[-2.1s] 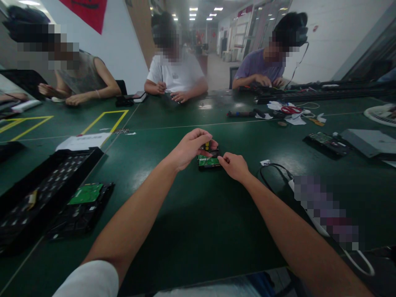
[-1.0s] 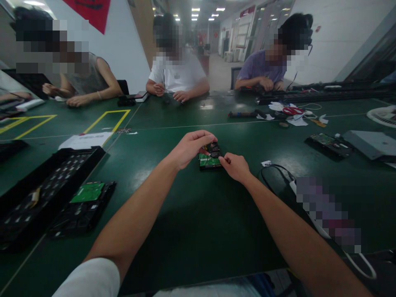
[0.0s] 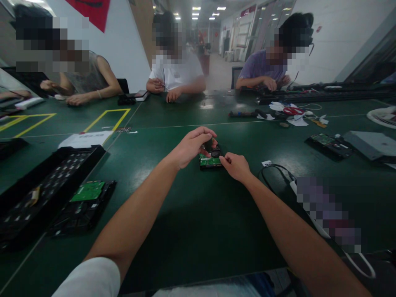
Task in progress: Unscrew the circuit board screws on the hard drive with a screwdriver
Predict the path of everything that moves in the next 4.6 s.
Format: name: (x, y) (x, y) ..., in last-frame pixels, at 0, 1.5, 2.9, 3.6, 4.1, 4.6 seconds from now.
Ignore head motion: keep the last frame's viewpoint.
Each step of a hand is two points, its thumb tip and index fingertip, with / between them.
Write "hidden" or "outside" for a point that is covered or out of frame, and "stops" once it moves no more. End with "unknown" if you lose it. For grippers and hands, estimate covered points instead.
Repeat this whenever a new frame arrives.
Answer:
right hand: (221, 157)/(226, 164) (230, 146)/(231, 154) (237, 153)/(237, 155) (233, 147)/(233, 148) (233, 150)/(232, 150) (226, 155)/(225, 156)

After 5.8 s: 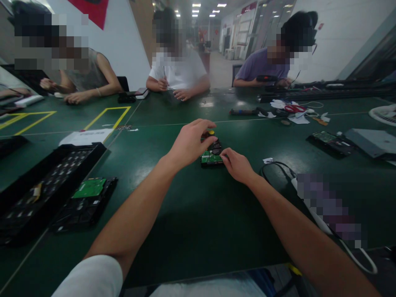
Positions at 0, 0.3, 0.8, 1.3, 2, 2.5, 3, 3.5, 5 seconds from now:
black and yellow screwdriver: (210, 134) (210, 133) (208, 134) (207, 136) (207, 133) (207, 133) (207, 132) (213, 132) (242, 138)
left hand: (215, 138)/(217, 129) (214, 137)/(218, 131) (211, 136)/(217, 129) (215, 136)/(220, 129) (212, 136)/(216, 129) (211, 137)/(218, 130) (211, 136)/(217, 129) (218, 137)/(224, 130) (221, 180)/(216, 163)
right hand: (223, 157)/(222, 157) (222, 158)/(222, 158) (223, 158)/(221, 158) (222, 157)/(221, 158) (222, 158)/(221, 158) (225, 156)/(225, 157) (225, 158)/(224, 158) (224, 155)/(224, 145) (237, 146)/(247, 129)

